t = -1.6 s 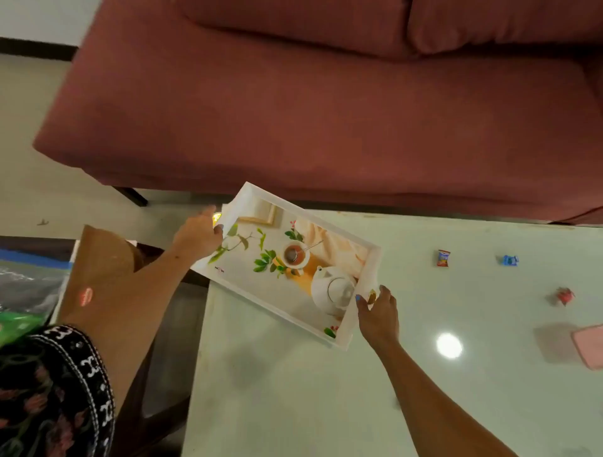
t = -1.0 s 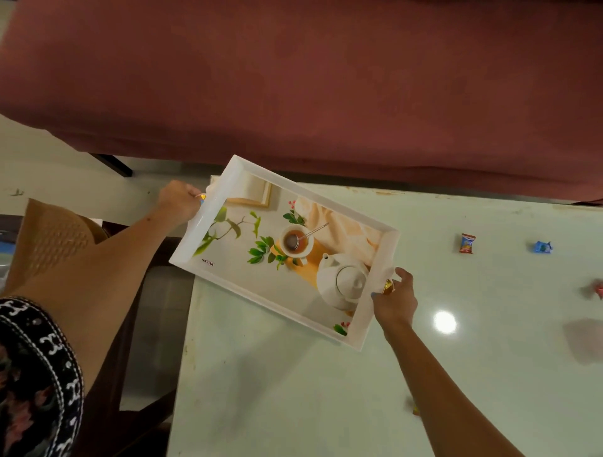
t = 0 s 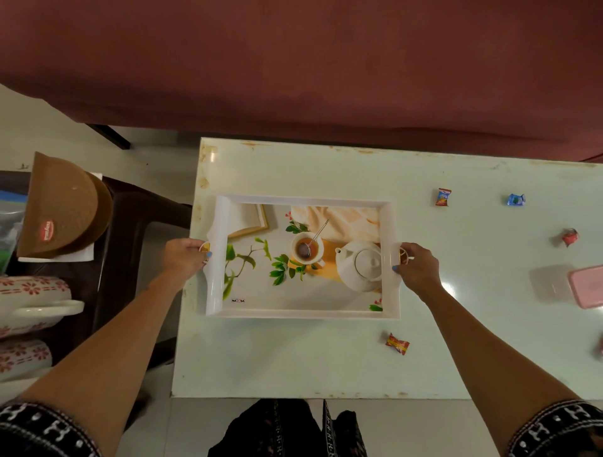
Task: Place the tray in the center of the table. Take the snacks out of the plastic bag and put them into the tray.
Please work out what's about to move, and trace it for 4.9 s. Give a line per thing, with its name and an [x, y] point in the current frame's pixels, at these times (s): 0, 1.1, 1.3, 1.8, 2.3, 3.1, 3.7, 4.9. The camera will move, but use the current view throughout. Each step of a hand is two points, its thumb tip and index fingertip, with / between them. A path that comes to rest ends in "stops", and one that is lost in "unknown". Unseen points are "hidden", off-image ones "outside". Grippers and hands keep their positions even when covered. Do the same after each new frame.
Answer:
white printed serving tray: [303, 257] [285, 273] stops
clear zip bag with blue seal: [11, 226] [11, 226] [11, 226] [49, 238] [45, 238] [196, 176] [338, 187] [341, 255]
green soya sticks packet: outside outside outside [31, 271] [28, 263] [192, 233] [397, 319] [339, 345]
left hand: [212, 252]/[205, 245] outside outside outside outside [160, 364]/[150, 352] [409, 268]/[429, 291] [435, 350]/[437, 365]
right hand: [394, 268]/[402, 245] [81, 271]/[99, 243] outside outside outside [45, 144]/[17, 141] [457, 358]/[425, 351] [459, 338]/[437, 360]

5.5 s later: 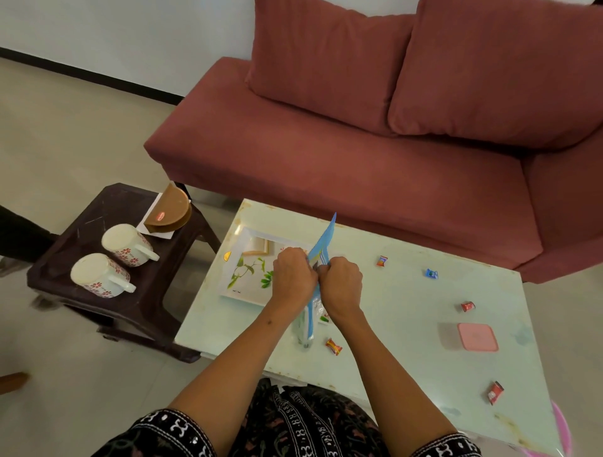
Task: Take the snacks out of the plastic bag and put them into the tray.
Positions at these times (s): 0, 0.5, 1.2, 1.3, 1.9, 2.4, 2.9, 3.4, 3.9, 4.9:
clear zip bag with blue seal: [313, 287] [318, 283] [319, 307] [315, 305] [323, 297] [324, 278] [280, 254] [284, 255] [291, 262] [291, 270]
black and orange snack packet: hidden [317, 271] [316, 286] [309, 286] [316, 281] [331, 237] [362, 249] [337, 297] [335, 291] [335, 291]
green soya sticks packet: [305, 325] [303, 296] [290, 323] [287, 323] [287, 321] [296, 301] [264, 281] [271, 276] [275, 280] [315, 236]
left hand: [308, 263]/[305, 267] [280, 270]/[286, 256] [309, 269]/[305, 241] [307, 268]/[303, 241] [300, 269]/[302, 241] [301, 263]/[296, 247] [259, 246]/[250, 232] [254, 253]/[248, 237] [265, 257]/[260, 240] [263, 256]/[263, 241]
right hand: [330, 268]/[329, 280] [379, 277]/[367, 268] [327, 273]/[324, 262] [317, 272]/[315, 266] [324, 276]/[325, 287] [354, 212]/[357, 209] [386, 248]/[370, 240] [359, 299]/[354, 292] [330, 232]/[326, 231] [331, 223]/[346, 235]

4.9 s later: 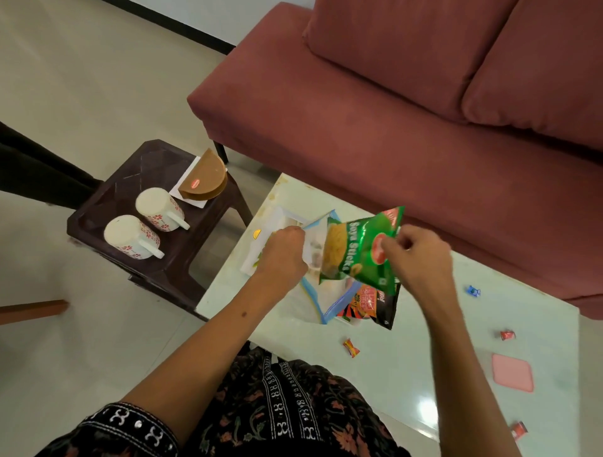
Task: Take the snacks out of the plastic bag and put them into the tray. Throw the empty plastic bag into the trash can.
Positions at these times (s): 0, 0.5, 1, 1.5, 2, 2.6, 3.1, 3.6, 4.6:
clear zip bag with blue seal: [325, 278] [308, 256] [294, 258] [312, 259] [348, 300] [326, 292] [326, 298] [350, 375] outside
green soya sticks packet: [361, 250] [386, 261] [371, 267] [372, 270] [382, 272] stops
left hand: [297, 257]/[299, 239] [270, 247]/[269, 222] [260, 255]/[259, 230] [280, 252]/[285, 230] [319, 270]/[331, 275] [346, 269]/[308, 252] [329, 307]/[331, 295] [340, 399]/[333, 399] outside
right hand: [385, 240]/[400, 258] [396, 252]/[388, 250] [387, 267]/[381, 262] [386, 273]/[385, 272] [360, 266]/[338, 272] [338, 276]/[329, 272] [323, 294]/[323, 296] [349, 390]/[340, 387] outside

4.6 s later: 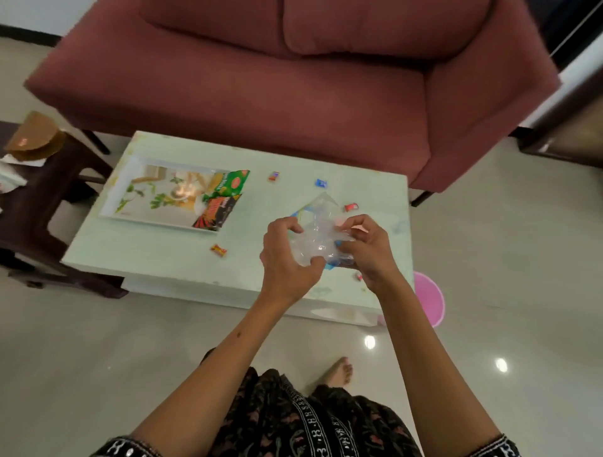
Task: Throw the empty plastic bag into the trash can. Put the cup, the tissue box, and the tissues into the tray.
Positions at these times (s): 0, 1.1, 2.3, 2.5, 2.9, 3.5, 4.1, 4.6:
clear zip bag with blue seal: [320, 236] [431, 291] [423, 282] [424, 285] [424, 285] [424, 285] hidden hidden
left hand: [322, 255]/[303, 226] [436, 280]/[431, 275] [426, 260]/[424, 257] [420, 251]/[416, 247] [381, 205]/[366, 201] [182, 182]/[176, 179] [36, 210]/[42, 208] outside
right hand: [337, 246]/[339, 227] [458, 295]/[457, 280] [440, 282]/[438, 278] [448, 261]/[445, 257] [431, 214]/[425, 210] [251, 172]/[251, 168] [94, 185]/[99, 178] [8, 142]/[8, 137]

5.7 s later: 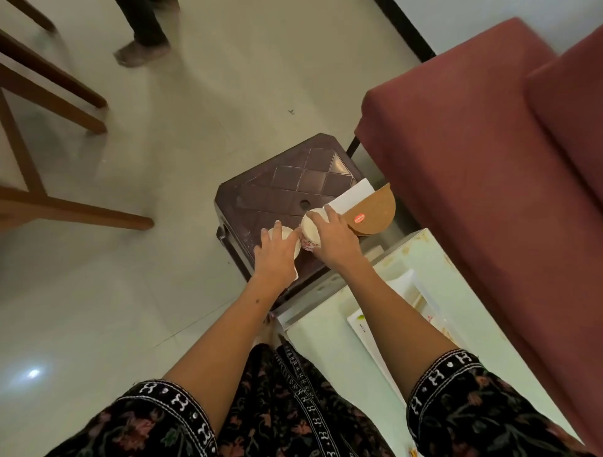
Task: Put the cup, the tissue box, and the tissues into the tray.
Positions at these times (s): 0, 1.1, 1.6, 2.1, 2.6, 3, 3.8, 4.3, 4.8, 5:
white floral mug: [285, 244] [350, 314] [415, 373] [420, 380] [420, 381] stops
white floral mug: [315, 229] [378, 298] [443, 351] [441, 352] [443, 352] [447, 354] stops
brown semicircular tissue holder: [371, 212] [371, 212] [371, 212] [371, 212] [371, 212] [371, 212] [371, 212] [368, 206] [387, 227] [389, 265]
left hand: [290, 270]/[297, 226] [352, 339]/[359, 300] [422, 402]/[428, 361] [423, 400]/[433, 365] [430, 408]/[430, 361] [411, 381]/[401, 354] [354, 257]/[346, 242] [347, 235]/[345, 219] [372, 244]/[371, 233] [389, 272]/[381, 267]
right hand: [314, 245]/[309, 212] [382, 324]/[378, 282] [448, 376]/[443, 335] [446, 377]/[440, 340] [448, 379]/[445, 336] [474, 366]/[476, 346] [373, 249]/[381, 245] [368, 219]/[365, 225] [386, 236]/[385, 238] [402, 274]/[409, 279]

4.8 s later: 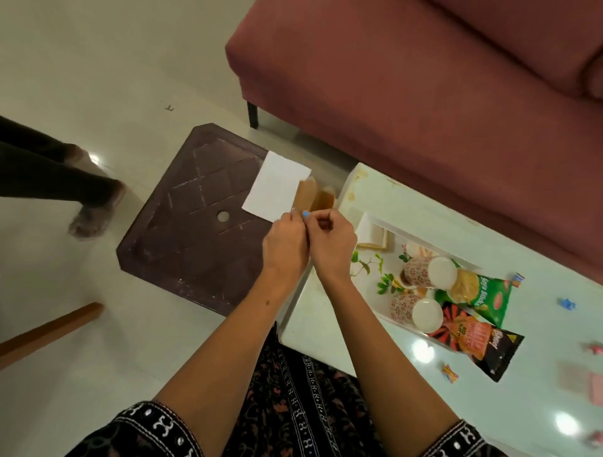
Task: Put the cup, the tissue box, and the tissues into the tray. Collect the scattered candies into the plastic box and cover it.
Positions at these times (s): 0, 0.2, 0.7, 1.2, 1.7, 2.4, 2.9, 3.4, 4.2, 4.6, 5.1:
brown semicircular tissue holder: [312, 200] [336, 235] [380, 272] [375, 270] stops
white folded tissues: [276, 187] [276, 187] [276, 187] [276, 187] [276, 187] [308, 203] [385, 272] [383, 268] [374, 278] stops
left hand: [306, 226]/[300, 214] [338, 244]/[330, 241] [379, 284]/[375, 279] [368, 288]/[366, 276] [284, 205]/[272, 197] [301, 220]/[296, 213] [374, 279]/[370, 279] [374, 289]/[372, 289] [363, 301]/[361, 294] [354, 267]/[345, 260] [345, 255]/[334, 247]
right hand: [313, 214]/[314, 216] [351, 241]/[361, 239] [390, 284]/[388, 280] [383, 288]/[388, 280] [337, 233]/[341, 233] [314, 217]/[324, 223] [386, 277]/[387, 275] [385, 299]/[391, 283] [419, 310]/[420, 306] [532, 351]/[529, 345] [488, 322]/[479, 322]

